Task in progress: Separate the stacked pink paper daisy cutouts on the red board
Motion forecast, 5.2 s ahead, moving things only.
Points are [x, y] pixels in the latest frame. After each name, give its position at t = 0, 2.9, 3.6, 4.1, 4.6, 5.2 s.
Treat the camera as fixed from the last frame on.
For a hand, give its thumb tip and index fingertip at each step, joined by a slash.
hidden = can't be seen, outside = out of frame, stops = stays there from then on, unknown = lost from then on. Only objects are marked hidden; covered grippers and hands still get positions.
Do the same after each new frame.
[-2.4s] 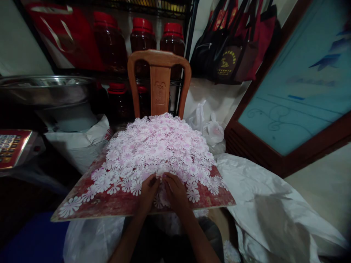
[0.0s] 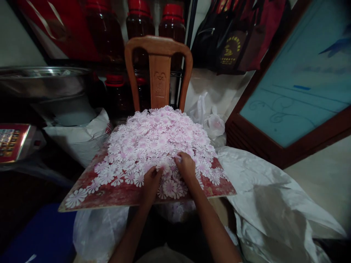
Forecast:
small stack of pink paper daisy cutouts: [164, 165] [158, 174] [164, 167] stops
left hand: [164, 168]/[160, 174] [160, 167]/[161, 167] [163, 171]/[164, 170] stops
right hand: [177, 159]/[177, 155] [159, 177]/[159, 177] [168, 168]/[169, 170] [170, 167]/[170, 169] [169, 169]/[172, 164] [169, 169]/[170, 169]

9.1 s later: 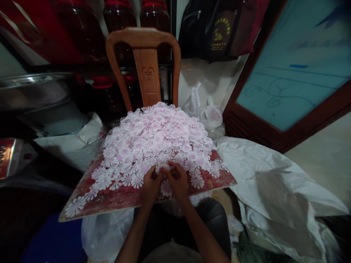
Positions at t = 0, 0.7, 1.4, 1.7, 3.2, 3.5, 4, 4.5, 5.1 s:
right hand: [166, 169]/[168, 164] [166, 169]/[165, 171] [164, 171]/[165, 166] [164, 172]/[164, 161] [167, 171]/[164, 163] [167, 171]/[165, 167] [167, 172]/[165, 170] [167, 171]/[169, 161] [164, 173]/[163, 163]

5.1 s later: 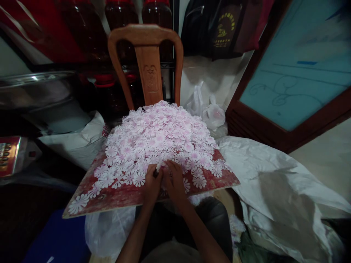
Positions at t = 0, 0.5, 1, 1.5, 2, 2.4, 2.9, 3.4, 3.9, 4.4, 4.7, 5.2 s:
right hand: [166, 171]/[165, 162] [168, 169]/[168, 166] [166, 171]/[168, 172] [166, 170]/[167, 172] [170, 168]/[170, 164] [169, 168]/[170, 170] [170, 170]/[171, 173] [166, 171]/[168, 168] [170, 169]/[170, 169] [167, 170]/[169, 165] [168, 170]/[169, 171] [168, 169]/[169, 166]

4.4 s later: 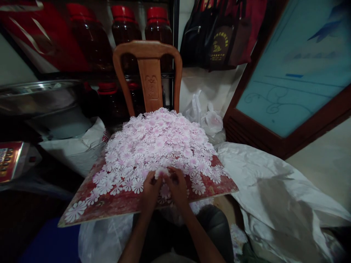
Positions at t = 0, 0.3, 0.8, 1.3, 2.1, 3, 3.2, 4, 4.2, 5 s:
right hand: [166, 176]/[168, 171] [167, 176]/[168, 177] [167, 175]/[168, 172] [167, 176]/[168, 173] [166, 175]/[168, 173] [166, 176]/[168, 176] [166, 177]/[167, 174] [166, 178]/[166, 174] [164, 180]/[165, 180] [165, 177]/[166, 175]

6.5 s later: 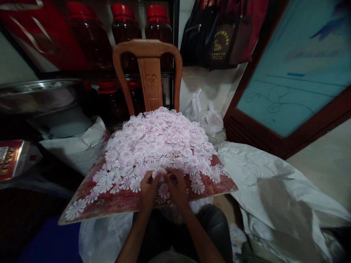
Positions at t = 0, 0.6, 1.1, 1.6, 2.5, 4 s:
right hand: [165, 176]/[166, 172] [162, 179]/[164, 175] [163, 178]/[164, 176] [166, 176]/[165, 172] [163, 178]/[163, 183] [164, 177]/[164, 178]

